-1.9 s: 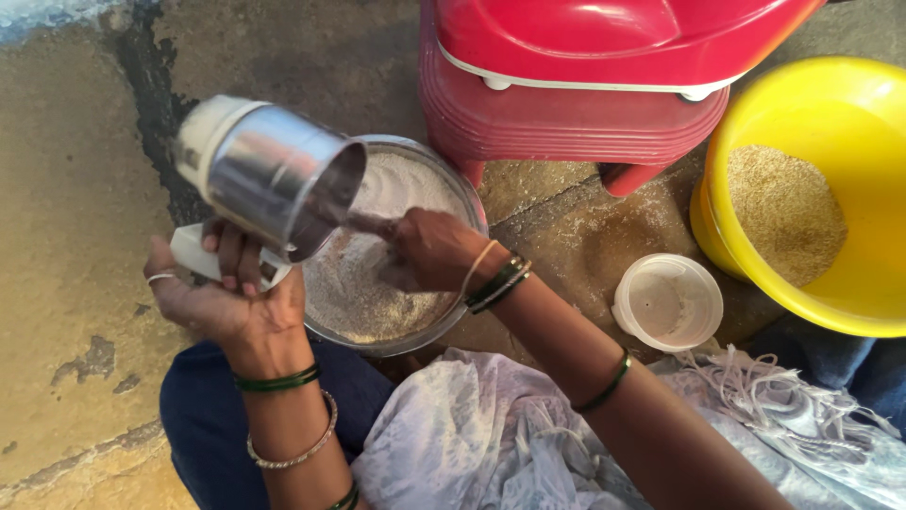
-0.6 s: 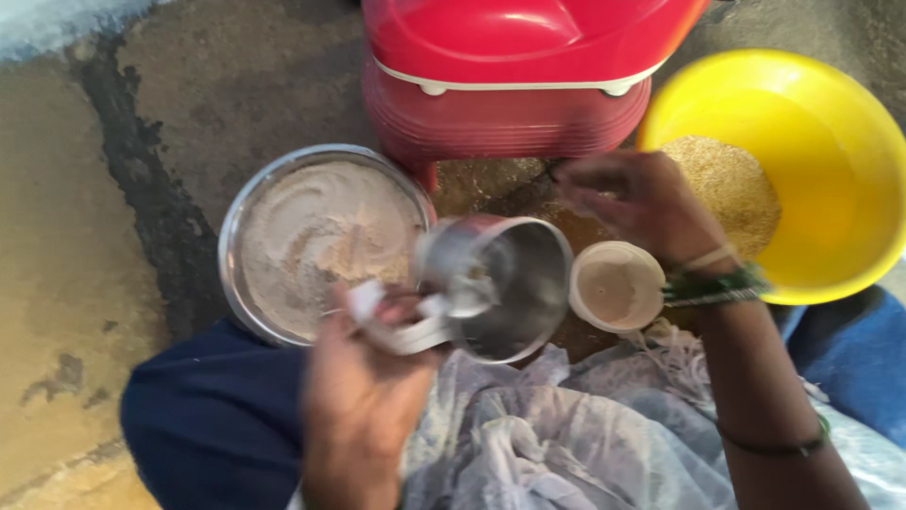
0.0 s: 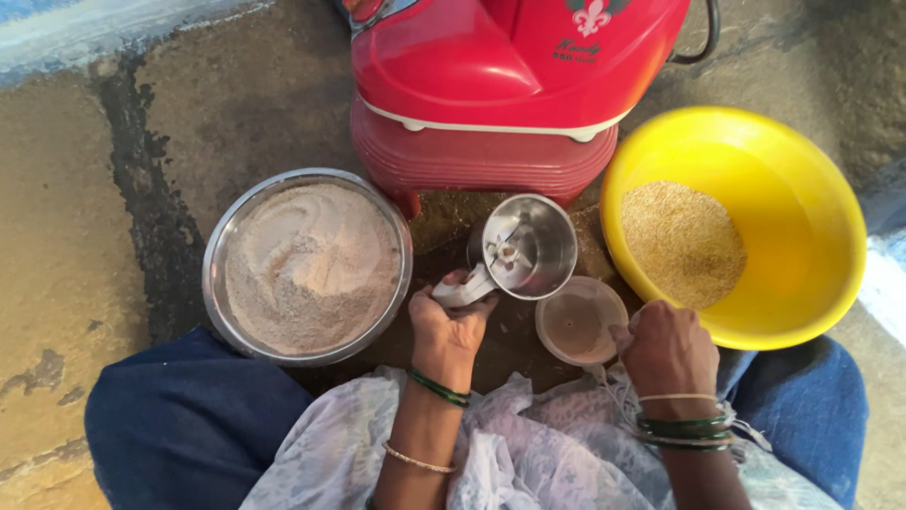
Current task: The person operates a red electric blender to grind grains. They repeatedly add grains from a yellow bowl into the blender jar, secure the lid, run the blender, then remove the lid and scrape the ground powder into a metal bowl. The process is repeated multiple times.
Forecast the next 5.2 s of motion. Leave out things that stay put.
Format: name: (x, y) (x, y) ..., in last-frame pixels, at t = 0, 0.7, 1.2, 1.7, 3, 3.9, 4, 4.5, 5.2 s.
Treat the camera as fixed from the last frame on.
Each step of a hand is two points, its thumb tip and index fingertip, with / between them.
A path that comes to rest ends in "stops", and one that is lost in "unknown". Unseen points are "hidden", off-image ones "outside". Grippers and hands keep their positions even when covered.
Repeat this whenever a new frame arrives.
steel blender jar with white handle: (525, 246) (502, 258) stops
translucent plastic jar lid: (582, 320) (573, 333) (391, 282) (272, 234) (241, 217) (231, 222) (232, 223) (248, 225) (246, 219)
left hand: (436, 281)/(447, 277) (434, 310)/(457, 309) (317, 214)/(377, 228) (219, 181)/(292, 183) (157, 189)/(230, 173) (162, 191)/(227, 175) (167, 191)/(230, 177) (201, 191)/(260, 181) (169, 196)/(236, 168)
right hand: (610, 329)/(633, 335) (616, 327)/(625, 321) (451, 261)/(454, 242) (307, 211)/(260, 191) (334, 285)/(271, 223) (245, 250)/(224, 206) (232, 212)/(206, 194) (228, 208)/(203, 197) (236, 227)/(221, 234)

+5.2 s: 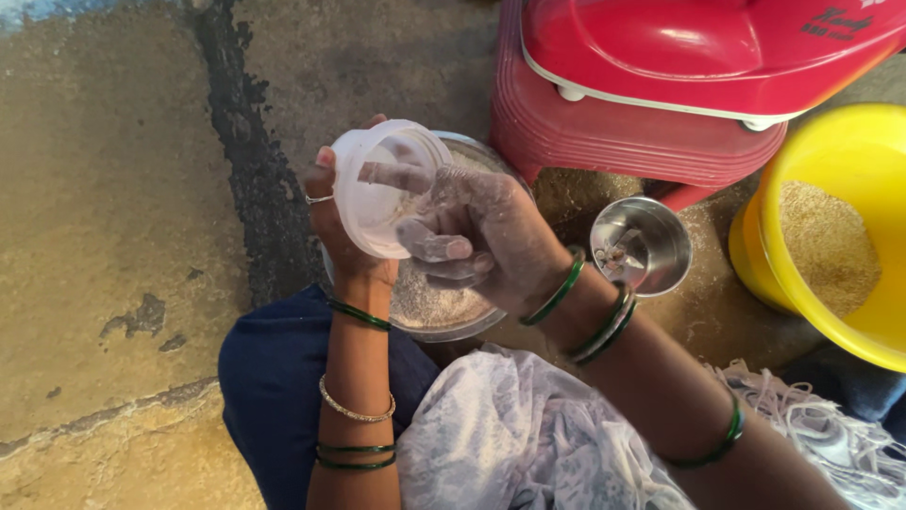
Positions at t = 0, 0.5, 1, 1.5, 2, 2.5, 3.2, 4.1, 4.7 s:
translucent plastic jar lid: (392, 188) (384, 195) (378, 195) (380, 195) (385, 198) (369, 206) (375, 204) (377, 200) (368, 195)
left hand: (326, 158)/(379, 132) (311, 161)/(366, 131) (304, 163)/(356, 132) (313, 163)/(362, 133) (312, 167)/(362, 136) (289, 174)/(340, 135) (302, 180)/(344, 140) (309, 179)/(350, 145) (303, 166)/(351, 145)
right hand: (427, 197)/(379, 203) (430, 327)/(385, 235) (417, 324)/(375, 232) (431, 316)/(394, 234) (418, 316)/(374, 220) (432, 339)/(382, 250) (432, 319)/(392, 235) (461, 241)/(410, 206) (483, 231)/(424, 199)

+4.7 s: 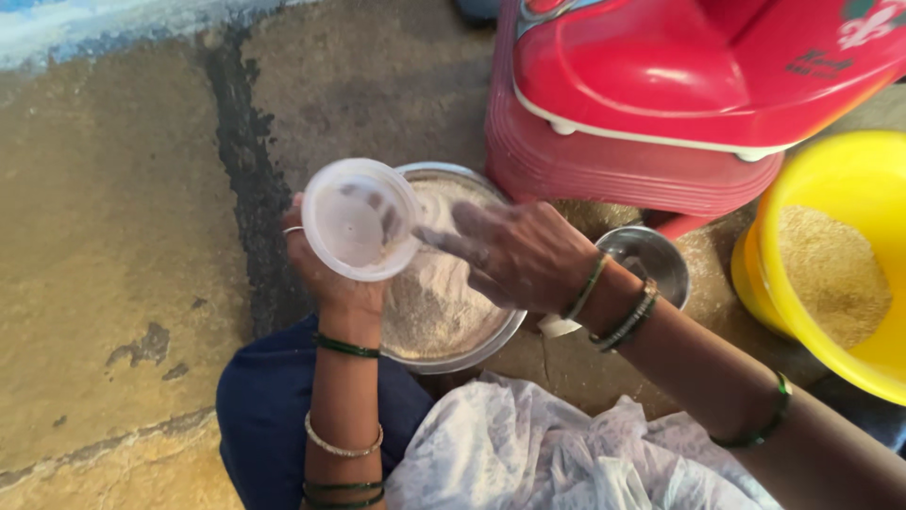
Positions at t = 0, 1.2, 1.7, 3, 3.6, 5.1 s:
translucent plastic jar lid: (361, 220) (360, 217) (365, 217) (370, 223) (376, 228) (380, 226)
left hand: (296, 194)/(344, 172) (289, 204)/(332, 166) (294, 205)/(343, 174) (300, 205)/(351, 184) (308, 208)/(361, 186) (309, 206)/(359, 184)
right hand: (472, 254)/(413, 224) (420, 265)/(398, 228) (412, 245)/(400, 205) (415, 244)/(404, 214) (387, 246)/(369, 200) (411, 241)/(377, 182)

